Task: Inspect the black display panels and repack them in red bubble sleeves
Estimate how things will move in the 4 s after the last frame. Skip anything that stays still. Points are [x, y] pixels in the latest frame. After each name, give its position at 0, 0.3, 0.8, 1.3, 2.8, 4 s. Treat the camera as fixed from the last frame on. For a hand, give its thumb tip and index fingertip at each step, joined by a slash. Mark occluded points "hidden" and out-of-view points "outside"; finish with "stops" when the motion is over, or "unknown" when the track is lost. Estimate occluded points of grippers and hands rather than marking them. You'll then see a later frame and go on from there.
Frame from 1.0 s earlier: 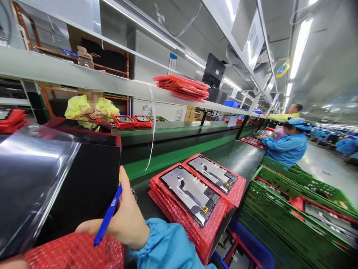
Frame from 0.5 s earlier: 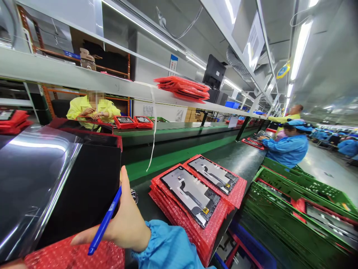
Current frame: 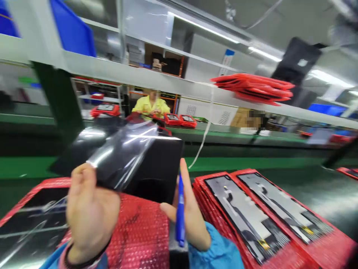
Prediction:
black display panel with clear film: [126, 158] [129, 163] [132, 161] [133, 163] [131, 173] [140, 189]
blue pen: [181, 209] [184, 217] [180, 217] [178, 219] hidden [171, 222]
left hand: [91, 167]/[90, 166] [78, 168]/[84, 166] [79, 168]/[87, 165] [75, 166]/[84, 163] [84, 158]/[85, 163] [104, 175]/[117, 173]
right hand: [161, 204]/[183, 158] [159, 214]/[179, 162] [155, 204]/[178, 161] [151, 215]/[177, 165] unknown

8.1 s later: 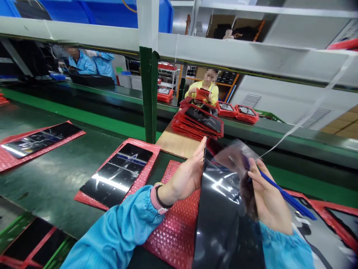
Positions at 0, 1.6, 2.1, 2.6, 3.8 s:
black display panel with clear film: [227, 217] [186, 194] [182, 196] [178, 214] [125, 168]
blue pen: [285, 196] [203, 210] [198, 211] [207, 213] [211, 232]
red bubble sleeve: [176, 220] [176, 220] [176, 220] [197, 223] [130, 175]
right hand: [249, 172]/[257, 162] [195, 198]/[197, 182] [185, 204]/[191, 184] [193, 200]/[195, 189] [185, 219]/[194, 231]

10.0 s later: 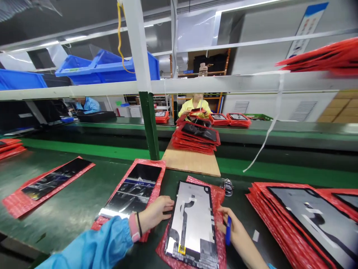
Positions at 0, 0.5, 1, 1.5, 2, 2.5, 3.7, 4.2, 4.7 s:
black display panel with clear film: [193, 222] [187, 218] [198, 174] [199, 166] [201, 170] [203, 152] [248, 164] [190, 146] [189, 145]
blue pen: [228, 230] [220, 218] [240, 210] [286, 192] [264, 187] [269, 184] [302, 203] [238, 186] [250, 194]
left hand: [177, 204]/[173, 200] [178, 197]/[177, 189] [178, 154]/[180, 148] [179, 149]/[181, 143] [182, 150]/[184, 144] [187, 152]/[187, 144] [195, 151]/[192, 154] [166, 156]/[169, 158] [156, 154]/[158, 152]
right hand: [217, 222]/[218, 213] [213, 204]/[215, 204] unknown

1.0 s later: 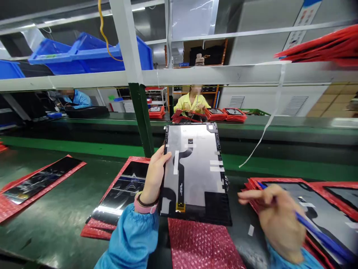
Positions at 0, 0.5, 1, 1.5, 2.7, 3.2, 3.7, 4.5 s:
black display panel with clear film: [194, 172] [196, 164] [198, 167] [200, 149] [246, 161] [186, 142] [185, 142] [189, 148]
blue pen: [237, 208] [288, 192] [263, 185] [269, 183] [304, 203] [237, 185] [250, 194] [257, 198]
left hand: [173, 152]/[176, 145] [174, 146]/[176, 139] [178, 147]/[179, 140] [183, 149]/[183, 141] [192, 148]/[189, 152] [159, 154]/[162, 156] [148, 153]/[150, 151] [147, 146]/[148, 144]

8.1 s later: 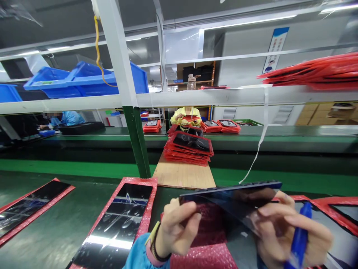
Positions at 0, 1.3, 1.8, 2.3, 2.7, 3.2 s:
black display panel with clear film: [229, 217] [232, 223] [224, 220] [222, 222] [220, 228] [227, 248]
blue pen: [300, 238] [280, 204] [273, 198] [281, 203] [291, 208] [275, 216]
left hand: [195, 218]/[195, 205] [216, 228]/[195, 196] [207, 211]/[197, 173] [181, 180]/[190, 161] [182, 177]/[188, 159] [181, 181]/[188, 168]
right hand: [258, 212]/[288, 221] [247, 190]/[266, 181] [244, 186]/[254, 178] [249, 188]/[257, 181] [255, 191]/[258, 181] [238, 194]/[248, 185]

